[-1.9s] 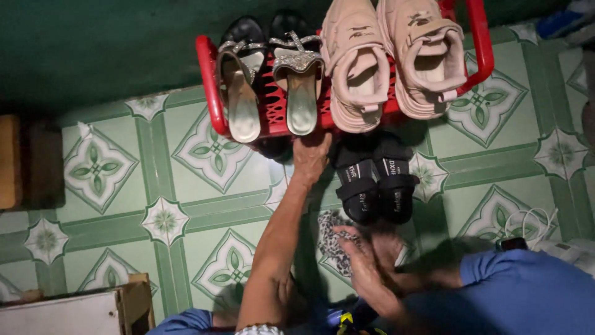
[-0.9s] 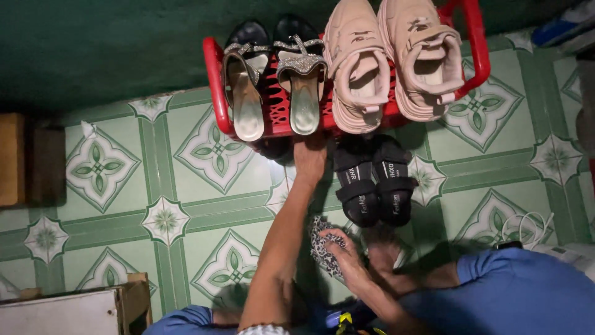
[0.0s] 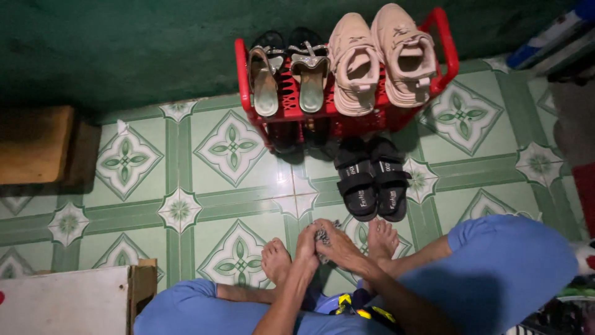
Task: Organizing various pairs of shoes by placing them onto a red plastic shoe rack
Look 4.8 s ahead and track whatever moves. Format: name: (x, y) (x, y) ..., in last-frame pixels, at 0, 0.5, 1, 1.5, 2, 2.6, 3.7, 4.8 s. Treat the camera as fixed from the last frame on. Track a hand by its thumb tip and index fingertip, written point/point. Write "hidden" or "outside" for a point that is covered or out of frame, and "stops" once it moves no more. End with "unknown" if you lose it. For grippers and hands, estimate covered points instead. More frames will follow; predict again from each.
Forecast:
black-and-white leopard print cloth: (323, 241) (330, 246) (304, 204) (307, 190) (286, 163) (267, 161) (209, 158) (250, 152)
pair of rhinestone heeled sandals: (287, 74) (287, 74) (287, 74) (287, 74) (287, 74) (285, 74) (299, 216) (304, 215)
left hand: (317, 224)/(322, 222) (322, 228)/(325, 227) (302, 213)/(292, 196) (302, 177)/(304, 174) (270, 157)/(275, 154) (248, 157)/(253, 148) (183, 161)/(186, 150) (228, 147)/(231, 142)
right hand: (316, 242)/(318, 218) (322, 246)/(319, 227) (335, 202)/(331, 187) (308, 197)/(304, 174) (279, 106)/(280, 75) (288, 69)/(292, 64) (307, 212)/(308, 205) (314, 205)/(315, 200)

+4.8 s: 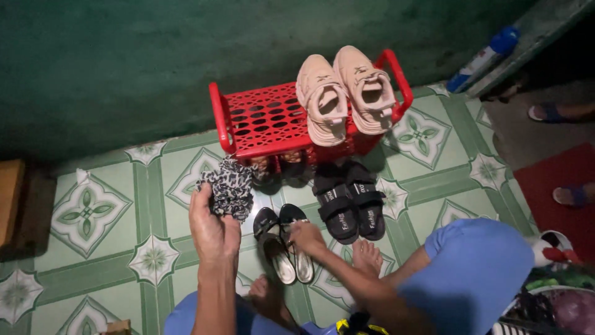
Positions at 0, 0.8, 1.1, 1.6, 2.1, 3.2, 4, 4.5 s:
black-and-white leopard print cloth: (229, 188) (299, 217) (318, 231) (322, 227) (320, 223) (310, 212) (321, 227) (318, 226)
left hand: (206, 185)/(208, 180) (287, 184)/(285, 175) (321, 203)/(322, 184) (327, 197)/(324, 192) (317, 195)/(315, 193) (313, 194)/(310, 193) (312, 197)/(311, 200) (317, 197)/(312, 200)
right hand: (292, 232)/(292, 226) (379, 139)/(368, 126) (360, 172)/(362, 149) (346, 194)/(347, 178) (338, 198)/(336, 184) (335, 202)/(335, 185) (337, 202)/(336, 192) (335, 194)/(340, 182)

